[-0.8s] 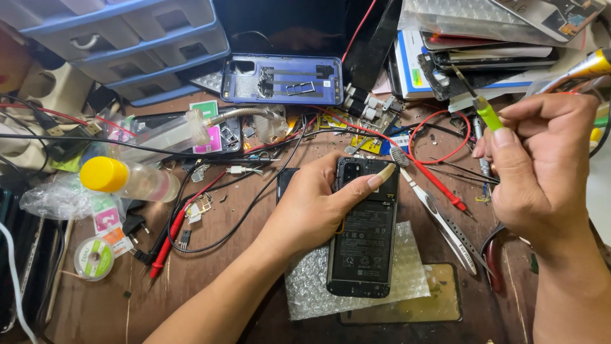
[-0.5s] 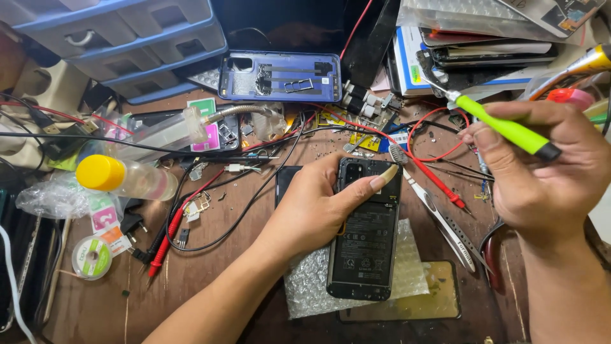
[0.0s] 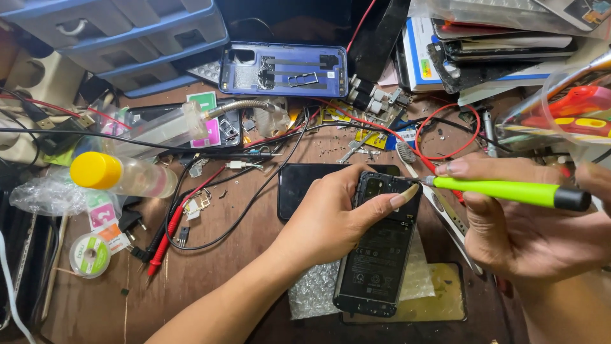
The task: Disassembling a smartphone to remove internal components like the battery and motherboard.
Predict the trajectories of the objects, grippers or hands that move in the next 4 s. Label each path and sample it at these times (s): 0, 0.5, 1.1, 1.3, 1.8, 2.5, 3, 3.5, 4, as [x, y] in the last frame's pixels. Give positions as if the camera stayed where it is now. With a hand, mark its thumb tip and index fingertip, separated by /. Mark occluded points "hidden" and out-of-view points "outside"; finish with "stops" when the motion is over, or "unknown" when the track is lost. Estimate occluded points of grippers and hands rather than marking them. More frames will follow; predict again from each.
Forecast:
green precision screwdriver: [492, 189] [476, 189] [468, 191] [463, 193] [473, 185] [467, 190] [454, 195] [460, 195] [458, 206]
left hand: [397, 195]/[393, 189] [396, 193]/[397, 180] [398, 193]/[392, 192] [398, 193]/[391, 191] [398, 191]/[386, 194] [398, 192]/[396, 183] [397, 192]/[388, 193] [404, 194]/[405, 182] [402, 194]/[398, 187]
right hand: [476, 175]/[472, 176] [462, 192]/[519, 152] [461, 187]/[474, 169] [455, 191]/[471, 183] [479, 202]/[454, 162] [456, 199]/[527, 167] [484, 208]/[529, 191] [492, 216]/[539, 189] [463, 223]/[542, 212]

